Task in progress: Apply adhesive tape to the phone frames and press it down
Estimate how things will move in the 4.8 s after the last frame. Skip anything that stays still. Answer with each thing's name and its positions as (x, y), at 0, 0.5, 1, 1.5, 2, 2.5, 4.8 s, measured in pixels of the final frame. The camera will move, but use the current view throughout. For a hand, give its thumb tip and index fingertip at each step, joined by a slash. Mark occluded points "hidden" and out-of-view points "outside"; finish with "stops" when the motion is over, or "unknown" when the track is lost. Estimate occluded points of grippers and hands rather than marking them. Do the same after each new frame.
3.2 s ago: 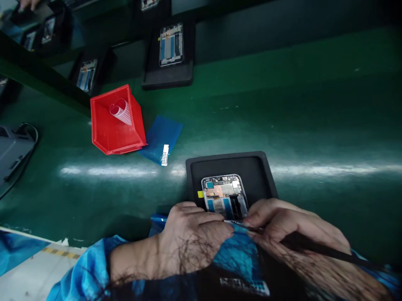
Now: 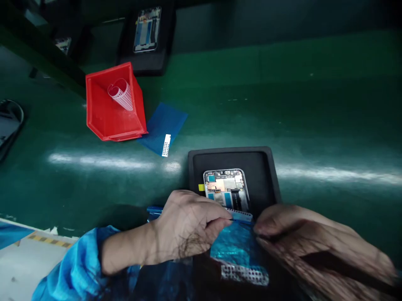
black tweezers: hidden hidden hidden (320, 264) (329, 212) (321, 213) hidden
blue plastic film: (234, 244) (234, 244) (234, 244) (235, 245) (234, 245) (235, 244) (220, 225)
white sheet of adhesive dots: (239, 216) (239, 215) (240, 215) (241, 216) (239, 217) (239, 216) (230, 210)
left hand: (231, 217)/(227, 224) (231, 216)/(227, 225) (228, 217)/(227, 227) (228, 218)/(226, 227) (232, 217)/(223, 227) (231, 219)/(224, 228) (221, 220)/(222, 215)

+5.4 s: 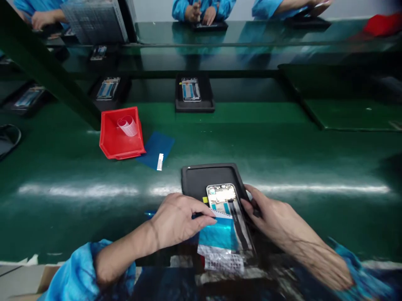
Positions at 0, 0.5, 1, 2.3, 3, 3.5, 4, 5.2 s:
black tweezers: hidden (262, 220) (253, 221) (274, 193) (281, 198) (283, 198) (260, 216) (261, 207)
blue plastic film: (217, 234) (217, 233) (217, 238) (217, 228) (217, 224) (217, 229) (218, 235) hidden
white sheet of adhesive dots: (222, 215) (219, 212) (217, 214) (217, 208) (218, 206) (218, 209) (218, 214) hidden
left hand: (214, 221)/(214, 220) (211, 218)/(212, 225) (212, 219)/(211, 227) (214, 207)/(209, 218) (216, 207)/(211, 213) (213, 211)/(211, 219) (212, 219)/(206, 232) unknown
right hand: (243, 196)/(241, 189) (237, 211)/(245, 227) (234, 214)/(239, 232) (239, 191)/(259, 200) (246, 197)/(264, 205) (252, 197)/(274, 206) (223, 215)/(243, 226) (232, 197)/(248, 219)

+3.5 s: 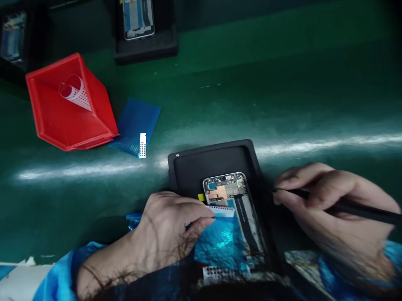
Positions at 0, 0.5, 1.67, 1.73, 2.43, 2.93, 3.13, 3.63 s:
black tweezers: (342, 206) (291, 235) (303, 239) (314, 223) (317, 186) (316, 205) (316, 207) (314, 195)
white sheet of adhesive dots: (221, 211) (221, 216) hidden hidden (226, 220) stops
left hand: (213, 216)/(211, 223) (212, 225)/(204, 238) unknown
right hand: (276, 194)/(319, 217) (228, 222)/(259, 246) (247, 218)/(270, 245) (251, 201)/(278, 229) (251, 175)/(274, 191) (249, 182)/(268, 205) (249, 183)/(270, 207) (248, 177)/(269, 199)

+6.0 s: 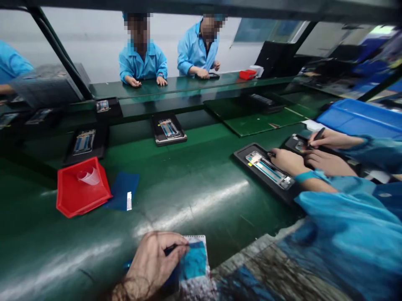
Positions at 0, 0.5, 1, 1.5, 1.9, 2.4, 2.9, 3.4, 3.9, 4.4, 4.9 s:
black tweezers: hidden (214, 219) (219, 227) (223, 222) (228, 212) (225, 222) (218, 237) (216, 237) (216, 233) (210, 231) (210, 235)
blue plastic film: (192, 260) (192, 263) (187, 248) (192, 244) (192, 256) (175, 256) stops
white sheet of adhesive dots: (195, 239) (196, 240) (190, 231) (194, 231) (198, 219) (192, 229) (185, 244) (184, 236) (187, 243) (187, 244) (187, 248)
black tray with phone frame: (269, 171) (195, 243) (187, 231) stops
left hand: (182, 248)/(190, 248) (190, 247)/(193, 249) (187, 235)/(189, 240) (188, 240)/(190, 244) (204, 255)/(193, 249) (176, 237)/(179, 226) (184, 236)/(184, 225) (184, 234)/(183, 230) (186, 238)/(186, 237) (192, 241)/(186, 236) (191, 243)/(188, 241)
right hand: (257, 152)/(261, 147) (210, 205)/(201, 192) (199, 226)/(188, 224) (199, 222)/(195, 224) (205, 204)/(200, 205) (200, 214)/(193, 215) (191, 232)/(182, 229) (194, 230)/(185, 231) (194, 229)/(187, 234) (197, 220)/(190, 237) (190, 227)/(188, 242)

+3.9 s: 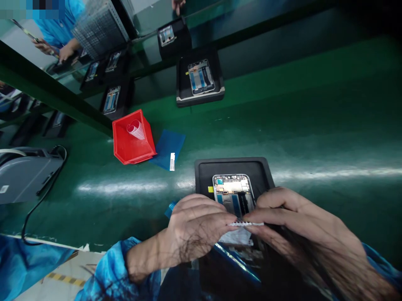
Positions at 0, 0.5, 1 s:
white sheet of adhesive dots: (237, 231) (239, 235) (239, 240)
left hand: (237, 226)/(238, 224) (246, 232)/(238, 223) (244, 234)/(240, 230)
right hand: (251, 217)/(241, 222) (265, 216)/(248, 232) (251, 221)/(241, 235)

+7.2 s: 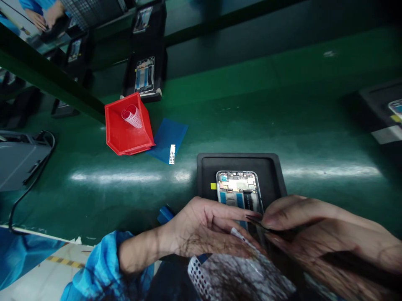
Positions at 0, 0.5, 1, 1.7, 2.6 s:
black tweezers: (327, 255) (333, 258) (331, 246) (330, 233) (346, 177)
left hand: (255, 260)/(260, 217) (255, 260)/(261, 218) (255, 260)/(258, 215) (254, 251)/(260, 213) (261, 256)/(256, 205)
right hand: (279, 239)/(290, 261) (294, 247)/(299, 263) unknown

